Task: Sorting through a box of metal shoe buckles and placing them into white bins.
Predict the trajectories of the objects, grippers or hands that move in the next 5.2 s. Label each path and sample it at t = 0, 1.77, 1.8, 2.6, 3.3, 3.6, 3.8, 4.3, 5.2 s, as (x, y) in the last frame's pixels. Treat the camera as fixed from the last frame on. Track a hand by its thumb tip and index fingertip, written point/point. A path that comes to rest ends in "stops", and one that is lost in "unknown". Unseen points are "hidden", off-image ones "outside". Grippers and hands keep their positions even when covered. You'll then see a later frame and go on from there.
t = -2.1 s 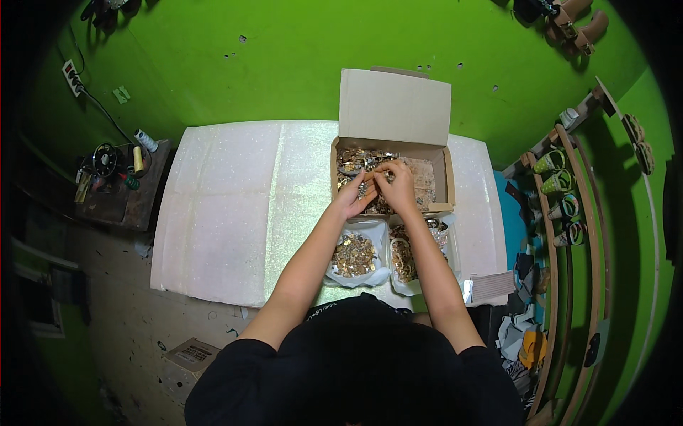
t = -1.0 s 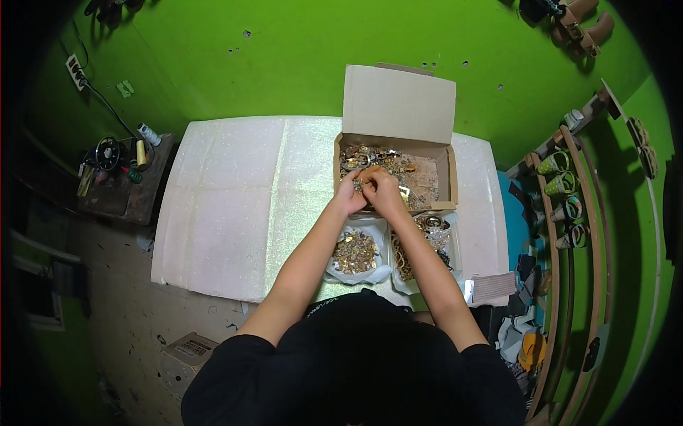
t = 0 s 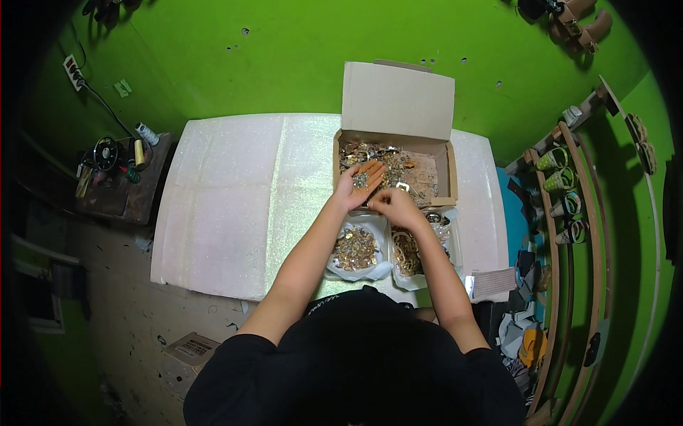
right hand: (373, 206)/(375, 205) (368, 171)/(367, 172) (369, 170)/(367, 172) (371, 237)/(370, 235) (370, 174)/(358, 165) (369, 178)/(354, 172) (372, 178)/(358, 171) (367, 181)/(360, 176) (363, 179)/(362, 173)

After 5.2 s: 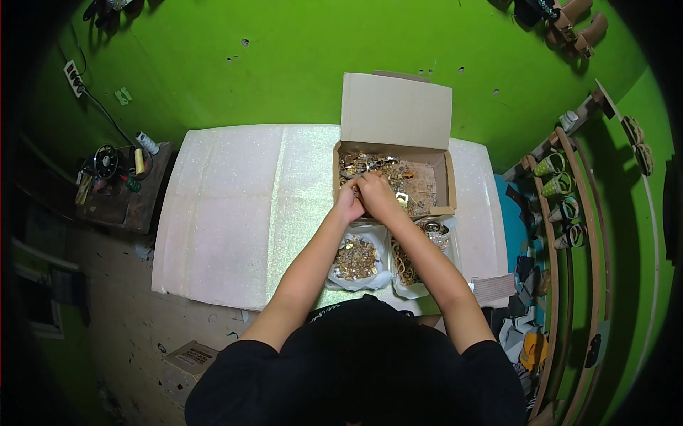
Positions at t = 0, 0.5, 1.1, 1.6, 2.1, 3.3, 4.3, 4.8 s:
left hand: (358, 177)/(375, 174) (362, 177)/(374, 177) (354, 171)/(365, 167) (347, 173)/(363, 167) (345, 173)/(367, 170) (349, 176)/(363, 174) unknown
right hand: (363, 190)/(362, 184) (368, 185)/(369, 181) (383, 199)/(381, 200) (369, 253)/(369, 249) (369, 205)/(366, 197) (361, 181)/(360, 178) (371, 241)/(372, 239) (363, 193)/(360, 184)

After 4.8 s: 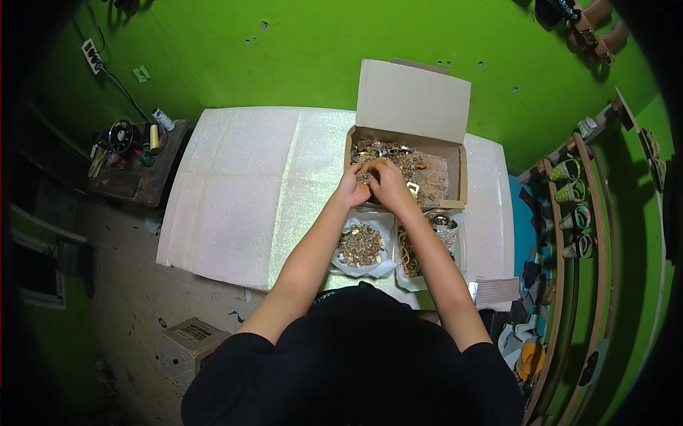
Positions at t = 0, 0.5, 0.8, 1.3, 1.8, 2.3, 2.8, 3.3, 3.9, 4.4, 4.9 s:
right hand: (374, 179)/(373, 169) (366, 178)/(365, 170) (369, 174)/(367, 168) (375, 165)/(371, 164) (380, 220)/(378, 220) (375, 231)/(374, 229) (376, 182)/(370, 171) (371, 178)/(368, 171) (371, 174)/(369, 168) (384, 185)/(380, 181) (373, 227)/(374, 228)

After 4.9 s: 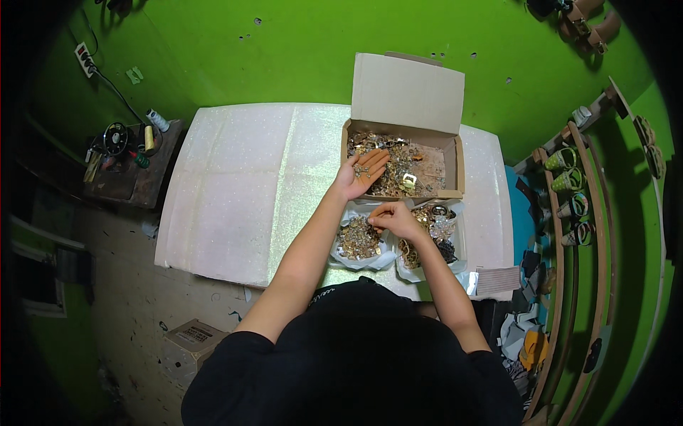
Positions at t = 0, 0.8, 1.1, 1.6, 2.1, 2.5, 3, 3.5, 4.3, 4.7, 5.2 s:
right hand: (371, 220)/(371, 221) (371, 175)/(371, 165) (371, 173)/(369, 163) (372, 170)/(371, 165) (365, 172)/(365, 162) (360, 171)/(362, 164) (363, 168)/(365, 165) (376, 192)/(373, 193) (373, 204)/(373, 198) (357, 173)/(359, 163) (364, 168)/(364, 161)

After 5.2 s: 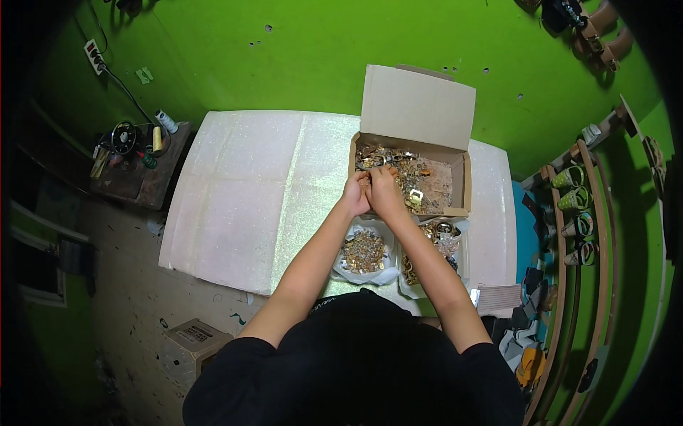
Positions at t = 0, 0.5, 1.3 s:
right hand: (371, 182)/(372, 175) (374, 180)/(375, 173) (378, 223)/(379, 216)

